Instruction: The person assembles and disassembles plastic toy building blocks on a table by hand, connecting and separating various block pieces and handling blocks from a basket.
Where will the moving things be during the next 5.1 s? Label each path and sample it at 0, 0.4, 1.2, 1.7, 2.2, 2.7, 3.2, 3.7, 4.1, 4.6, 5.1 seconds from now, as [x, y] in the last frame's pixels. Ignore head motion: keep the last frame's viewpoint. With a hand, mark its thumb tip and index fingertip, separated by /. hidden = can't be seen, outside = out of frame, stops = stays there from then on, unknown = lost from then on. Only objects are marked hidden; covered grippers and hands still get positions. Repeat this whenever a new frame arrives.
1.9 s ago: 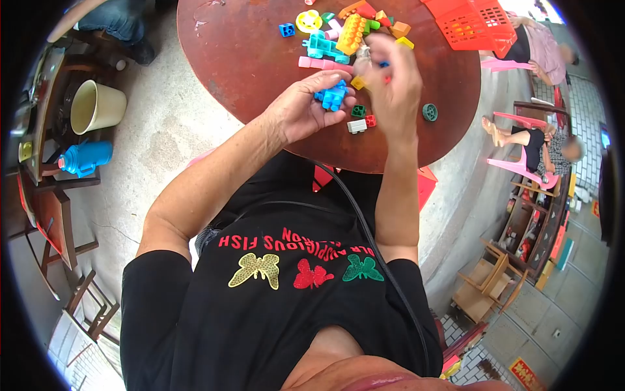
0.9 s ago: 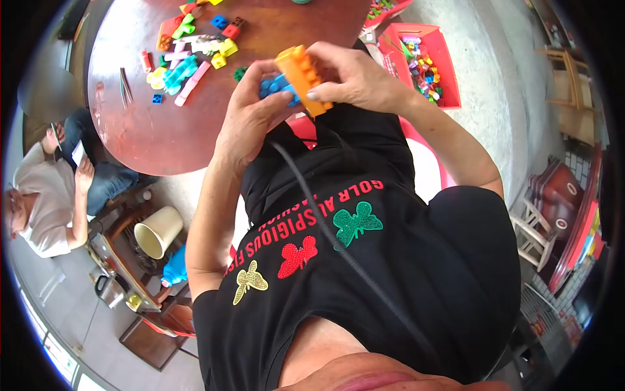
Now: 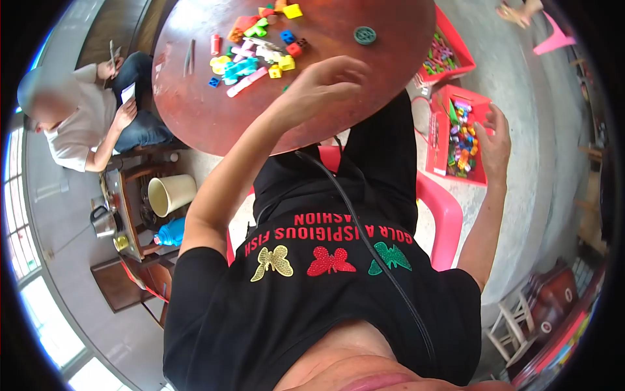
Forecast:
brown and yellow block: [288, 9] [288, 9] [220, 69] [211, 100] [219, 102] [245, 125] [241, 112] [282, 107] hidden hidden hidden
flat orange plate block: [242, 25] [242, 25] [242, 25] [242, 28] [233, 66] [260, 94] [241, 91] [263, 85] [398, 33] outside hidden
red square block: [250, 21] [250, 21] [250, 21] [247, 22] [235, 50] [261, 79] [273, 71] [297, 108] [427, 68] outside hidden
left hand: [357, 89]/[366, 73] [215, 91]/[220, 82] [187, 91]/[207, 80] [186, 98]/[191, 92] [186, 93]/[202, 92] [228, 105]/[241, 105] [210, 100]/[229, 84] [273, 84]/[293, 81] [433, 49]/[438, 49] outside [199, 53]/[193, 44]
right hand: [480, 123]/[491, 104] [323, 21]/outside [208, 86]/[194, 73] [228, 29]/[216, 24] [208, 72]/[197, 73] [220, 92]/[224, 92] [242, 75]/[240, 65] [291, 116]/[284, 84] [420, 63]/[438, 41] outside outside

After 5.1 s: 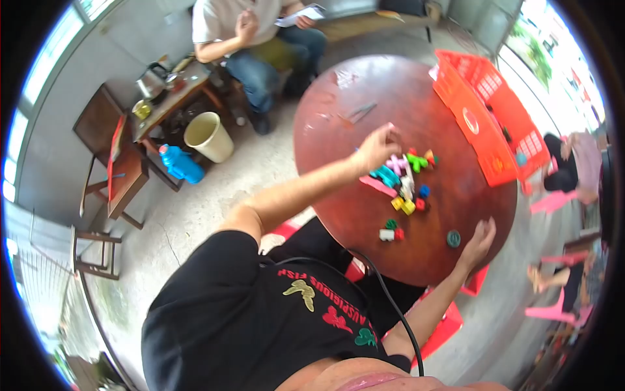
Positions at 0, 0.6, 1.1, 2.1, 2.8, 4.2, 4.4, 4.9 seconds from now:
lime green pipe connector: [417, 161] [417, 161] [417, 161] [413, 170] [388, 174] [378, 166] [368, 167] [361, 180]
white pen: [407, 170] [407, 170] [407, 170] [406, 168] [380, 164] [456, 196] stops
small green and orange block: [431, 157] [431, 157] [431, 157] [431, 157] [431, 157] [431, 157] [427, 159] [417, 162]
left hand: [398, 152]/[400, 138] [369, 172]/[374, 162] [371, 172]/[376, 164] [368, 163]/[370, 160] [371, 158]/[370, 160] [372, 153]/[383, 158] [362, 157]/[372, 162] [368, 153]/[370, 164]
right hand: [482, 224]/[491, 219] [427, 175]/[436, 159] [414, 173]/[419, 167] [404, 172]/[405, 165] [369, 168]/[372, 158] [374, 163]/[380, 155] [411, 138]/[422, 127] [418, 166]/[419, 159]

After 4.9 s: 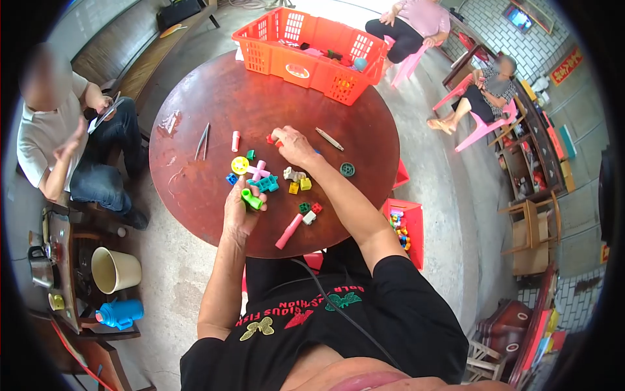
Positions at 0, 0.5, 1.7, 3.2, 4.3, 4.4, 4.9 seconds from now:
lime green pipe connector: [251, 199] [255, 209] [249, 201] [262, 205] [263, 219] [265, 219] [278, 220]
small green and orange block: [277, 143] [268, 187] [258, 175] [315, 164] hidden hidden hidden
left hand: [239, 179]/[249, 185] [258, 182]/[257, 182] [244, 179]/[251, 179] [260, 187]/[266, 186] [268, 194]/[274, 200] [271, 196]/[269, 204] [280, 195]/[285, 204]
right hand: [282, 147]/[279, 141] [264, 194]/[255, 176] [249, 184]/[252, 175] [313, 162]/[302, 157] [278, 199]/[282, 200] [278, 203]/[281, 206] [284, 198]/[290, 206]

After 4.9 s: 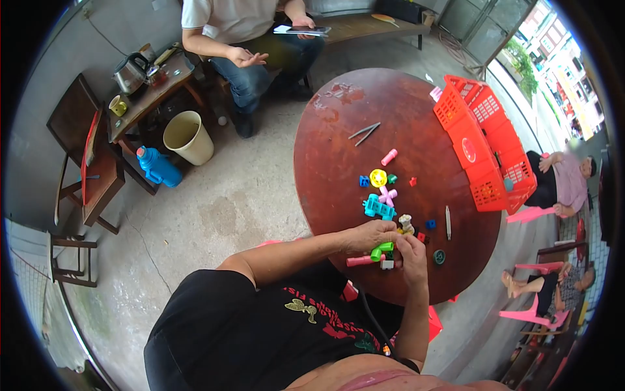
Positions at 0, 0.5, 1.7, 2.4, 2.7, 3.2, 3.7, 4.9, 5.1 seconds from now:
lime green pipe connector: [382, 250] [376, 258] [353, 185] [362, 196] [366, 201] [401, 250] [517, 173] [430, 276] [419, 287]
short pink tube: [389, 156] [389, 156] [400, 169] [377, 194] [381, 200] [418, 250] hidden hidden hidden
tiny red piece: [413, 181] [413, 181] hidden [412, 200] [412, 196] [422, 259] hidden hidden hidden
left hand: [401, 235]/[395, 244] [401, 246]/[390, 256] [355, 164]/[371, 167] [368, 177]/[381, 182] [372, 181]/[387, 189] [412, 225]/[426, 244] [532, 161]/[530, 172] [445, 254]/[446, 267] [439, 264]/[444, 284]
right hand: [399, 239]/[396, 248] [395, 248]/[389, 254] [402, 173]/[402, 169] [416, 199]/[419, 191] [413, 200]/[415, 195] [425, 268]/[425, 260] [533, 191]/[541, 180] [424, 293]/[447, 271] [422, 299]/[434, 280]

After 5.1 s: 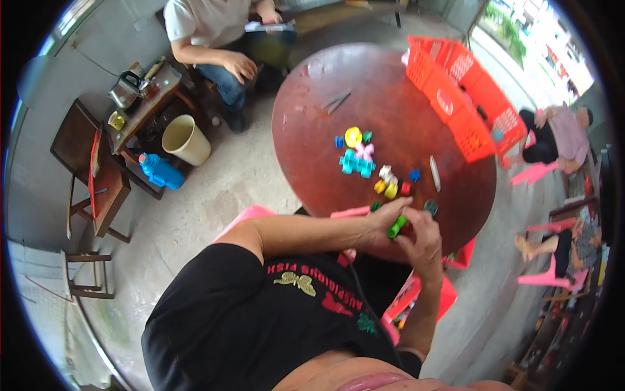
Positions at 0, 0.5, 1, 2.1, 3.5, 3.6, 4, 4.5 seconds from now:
lime green pipe connector: [396, 226] [402, 228] [441, 296] hidden hidden hidden hidden hidden
red perforated plastic basket: [463, 98] [463, 98] [463, 98] [477, 130] [458, 135] [458, 138] [460, 146] [460, 146]
lavender block: hidden hidden hidden hidden [452, 103] [464, 103] [516, 222] [450, 287]
left hand: [416, 202]/[425, 221] [402, 206]/[416, 225] [414, 257]/[419, 260] [460, 95]/[455, 89] [437, 117]/[439, 116] [437, 119]/[440, 115] [470, 119]/[468, 114] [456, 148]/[462, 141]
right hand: [401, 238]/[407, 212] [396, 233]/[409, 217] [440, 295]/[442, 292] [426, 305]/[430, 301] [453, 111]/[454, 98] [464, 107]/[467, 94] [510, 220]/[520, 208] [452, 284]/[454, 279]

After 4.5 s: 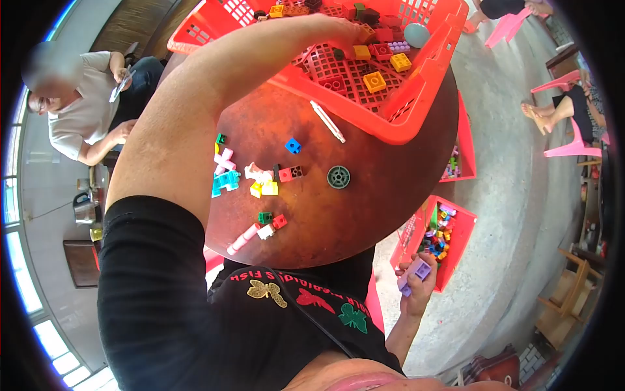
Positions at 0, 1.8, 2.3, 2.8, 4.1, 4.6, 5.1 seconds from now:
lavender block: [414, 275] [347, 311] [351, 307] [354, 304] [246, 200] [205, 192] [195, 200]
left hand: [350, 57]/[359, 41] [514, 210]/[518, 184] unknown
right hand: [412, 274]/[423, 254] [338, 318]/[348, 306] unknown

